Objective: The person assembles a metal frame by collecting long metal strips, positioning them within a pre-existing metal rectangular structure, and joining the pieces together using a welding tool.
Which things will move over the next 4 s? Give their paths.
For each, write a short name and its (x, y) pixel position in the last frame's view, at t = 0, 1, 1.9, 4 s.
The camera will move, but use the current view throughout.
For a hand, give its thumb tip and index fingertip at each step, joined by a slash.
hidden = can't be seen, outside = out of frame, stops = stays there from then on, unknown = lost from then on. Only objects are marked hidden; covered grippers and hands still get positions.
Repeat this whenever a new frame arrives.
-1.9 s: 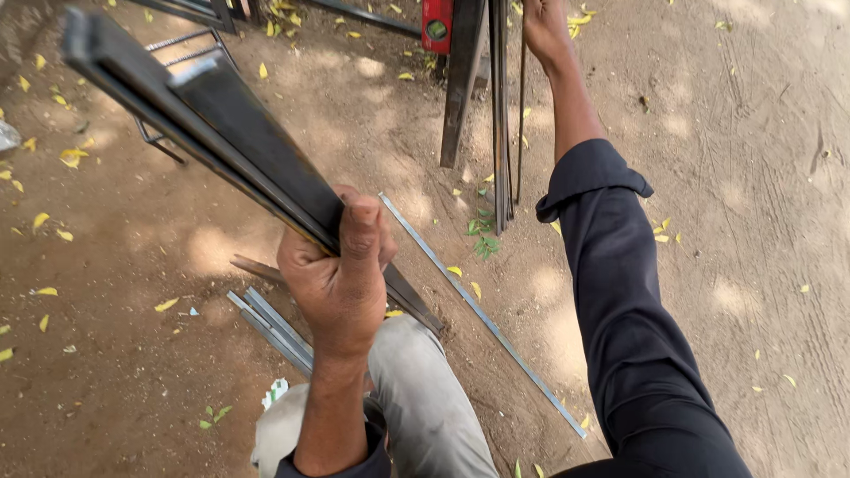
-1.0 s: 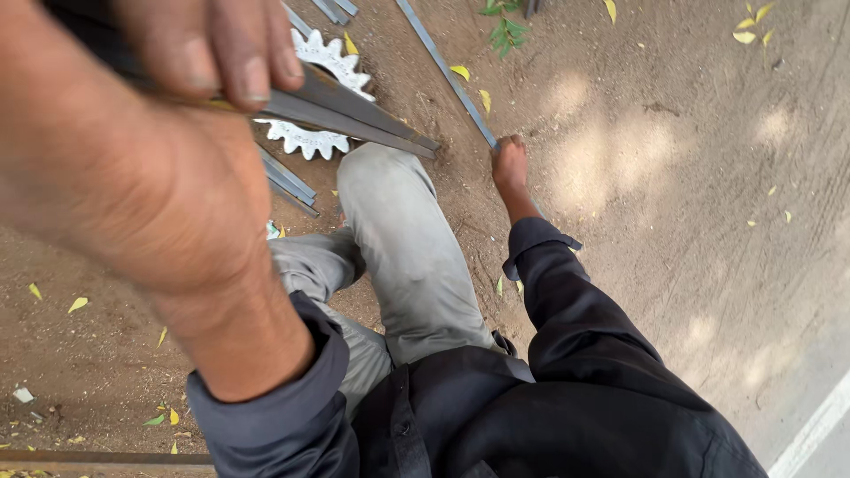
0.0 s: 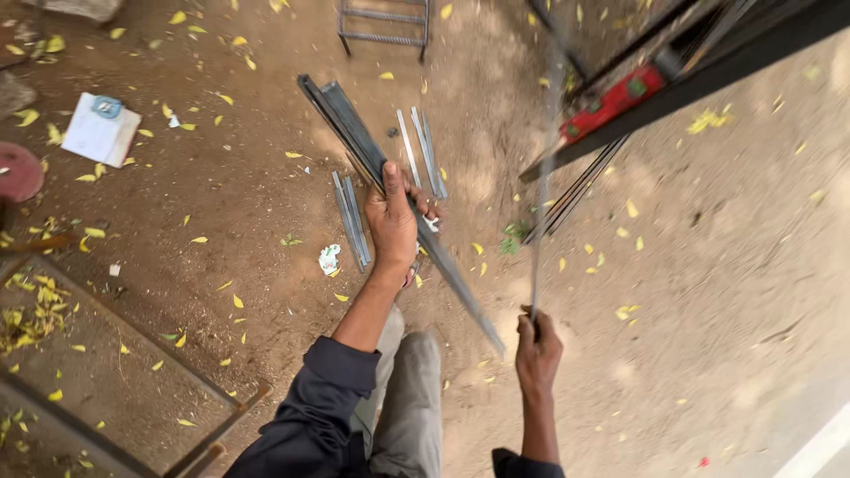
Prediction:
bundle of long flat metal strips: (405, 212) (60, 56) hidden hidden
left hand: (389, 172)/(406, 194) outside/(50, 6) unknown
right hand: (524, 318)/(525, 312) (184, 158)/(198, 189) outside unknown

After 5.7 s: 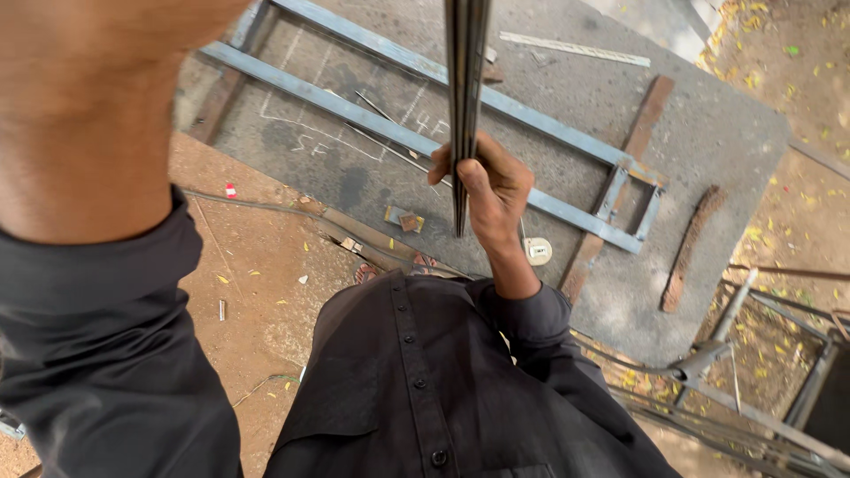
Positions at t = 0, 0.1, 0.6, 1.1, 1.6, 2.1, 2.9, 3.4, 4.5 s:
bundle of long flat metal strips: (465, 66) (459, 71) (469, 17) (488, 23) (471, 25) outside outside stops
long flat metal strip: hidden hidden hidden hidden hidden (453, 40) (408, 63) (420, 67) (414, 66)
left hand: outside outside (176, 79)/(212, 73) (243, 272)/(265, 261) (225, 254)/(255, 245) (216, 121)/(251, 133) (221, 73)/(250, 99) (224, 84)/(254, 100) (229, 70)/(257, 97)
right hand: (467, 165)/(447, 145) (464, 161)/(446, 140) (485, 58)/(489, 39) (484, 31)/(490, 19) (481, 44)/(483, 35) (438, 41)/(438, 29) (434, 86)/(436, 77) (432, 80)/(433, 72) (442, 88)/(445, 79)

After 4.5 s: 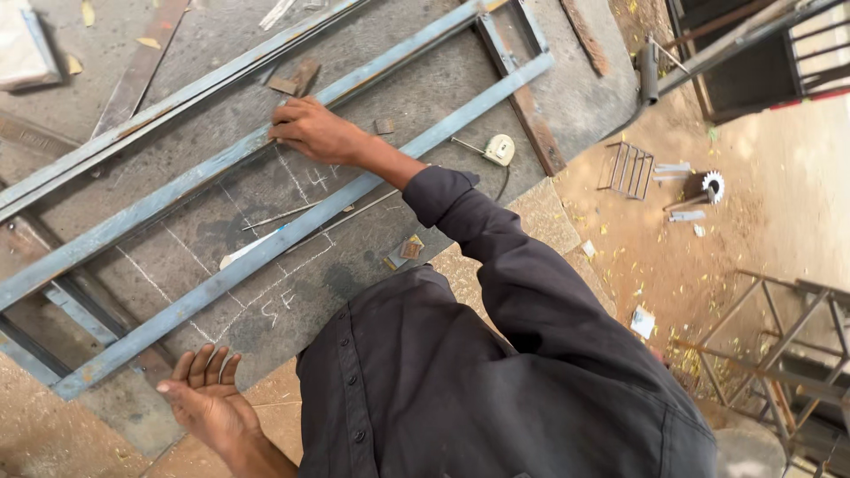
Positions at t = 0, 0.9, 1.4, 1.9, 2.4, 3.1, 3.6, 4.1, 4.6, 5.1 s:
long flat metal strip: (239, 159) (241, 171) (258, 154) (264, 155) (298, 127) (314, 113) (317, 108) (330, 105) (333, 95) (341, 88)
left hand: (160, 385)/(193, 355) (164, 402)/(193, 367) (178, 358)/(183, 344) (218, 191)/(208, 175) (203, 193)/(204, 187) (195, 194)/(196, 188) (266, 155)/(254, 132) (397, 65)/(404, 51) (399, 63)/(406, 49) (428, 43)/(431, 30)
right hand: (283, 144)/(274, 135) (275, 151)/(263, 146) (289, 143)/(275, 135) (283, 147)/(266, 140) (375, 84)/(367, 78) (410, 62)/(397, 55) (409, 59)/(398, 53) (413, 64)/(403, 44) (429, 45)/(455, 35) (426, 44)/(455, 28)

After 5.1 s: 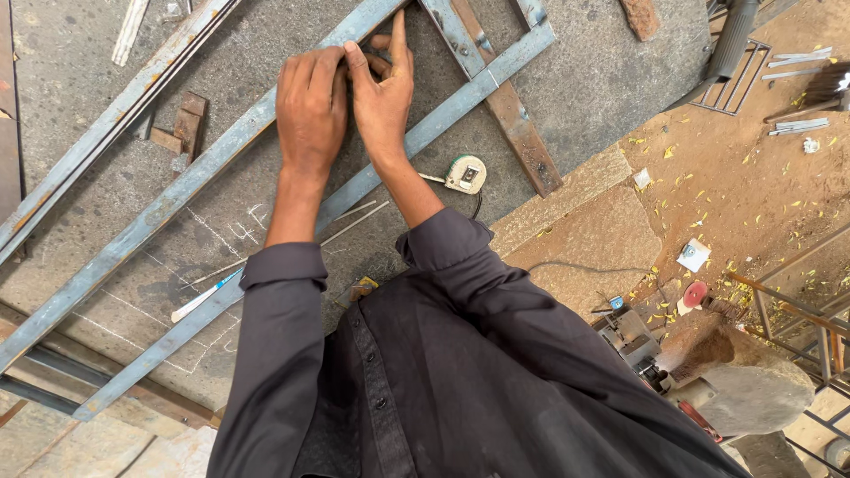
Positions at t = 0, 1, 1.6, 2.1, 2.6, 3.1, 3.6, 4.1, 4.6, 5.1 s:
long flat metal strip: (223, 163) (225, 164) (234, 151) (221, 185) (200, 192) (239, 159) (231, 171) (225, 166) (226, 176) (219, 178)
welding electrode holder with cable: (732, 40) (732, 40) (732, 40) (713, 101) (690, 178) (659, 279) (515, 157) (504, 140) (499, 139) (497, 137)
left hand: (341, 67)/(338, 52) (350, 66)/(343, 69) (347, 60)/(344, 61) (355, 64)/(358, 51) (358, 69)/(362, 51) (348, 76)/(347, 69) (347, 75)/(344, 73) (346, 76)/(343, 71) (355, 66)/(358, 65) (357, 69)/(357, 62)
right hand: (351, 49)/(397, 7) (352, 60)/(415, 24) outside unknown

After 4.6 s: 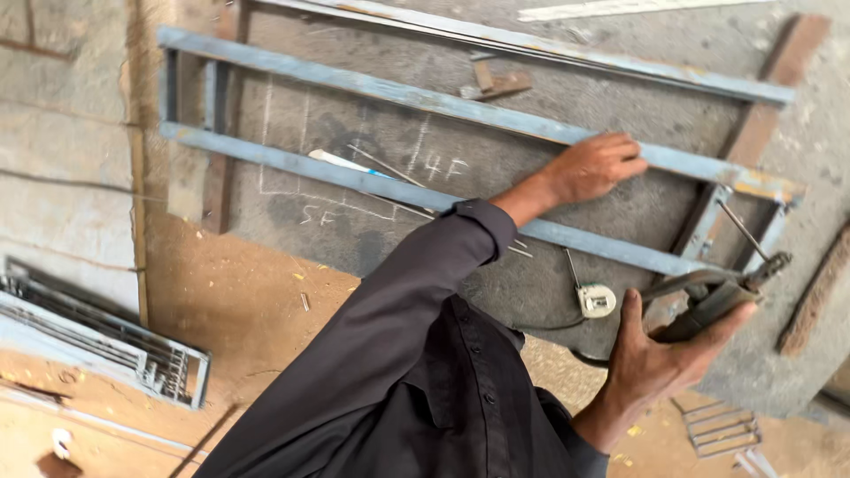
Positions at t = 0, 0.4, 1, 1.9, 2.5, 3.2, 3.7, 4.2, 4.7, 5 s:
long flat metal strip: (471, 122) (466, 119) (473, 121) (500, 127) (499, 127) (495, 128) (497, 127) (500, 125) (431, 119) (428, 111)
welding electrode holder with cable: (707, 308) (694, 306) (731, 313) (769, 306) (770, 308) (760, 303) (751, 303) (759, 326) (721, 425) (739, 433)
left hand: (635, 168)/(635, 169) (635, 170)/(642, 168) (632, 178)/(646, 170) (644, 171)/(649, 168) (639, 172)/(652, 167) (648, 170)/(648, 169) (646, 171)/(651, 168) (644, 169)/(648, 166) (644, 169)/(643, 159) (578, 132)/(574, 111)
right hand: (626, 296)/(744, 314) (629, 300)/(745, 314) (648, 298)/(767, 320) (626, 291)/(752, 305) (627, 289)/(755, 304) (625, 288)/(752, 301) (626, 289)/(749, 303) (625, 308)/(760, 335) (644, 388)/(766, 446) (662, 377)/(775, 426)

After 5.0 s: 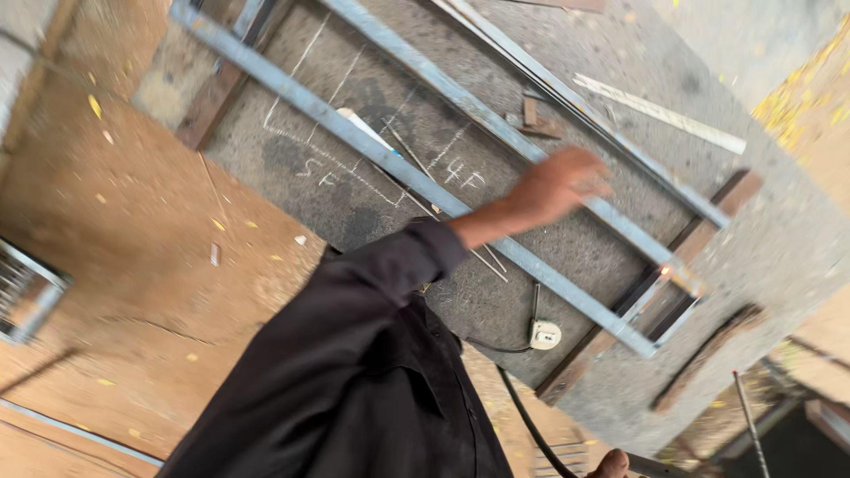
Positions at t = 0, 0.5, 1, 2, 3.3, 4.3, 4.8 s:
long flat metal strip: (478, 122) (425, 82) (408, 67) (394, 52) (379, 51) (385, 50) (392, 56)
welding electrode holder with cable: (651, 469) (654, 429) (752, 339) (557, 10) outside outside outside
left hand: (599, 195)/(603, 177) (352, 5)/outside (346, 5)/outside (347, 6)/outside (358, 17)/(329, 1) (346, 6)/outside (340, 5)/outside
right hand: (591, 414)/(666, 468) (571, 374)/(646, 429) (604, 315)/(695, 382) (532, 36)/(568, 4) outside outside (266, 33)/outside

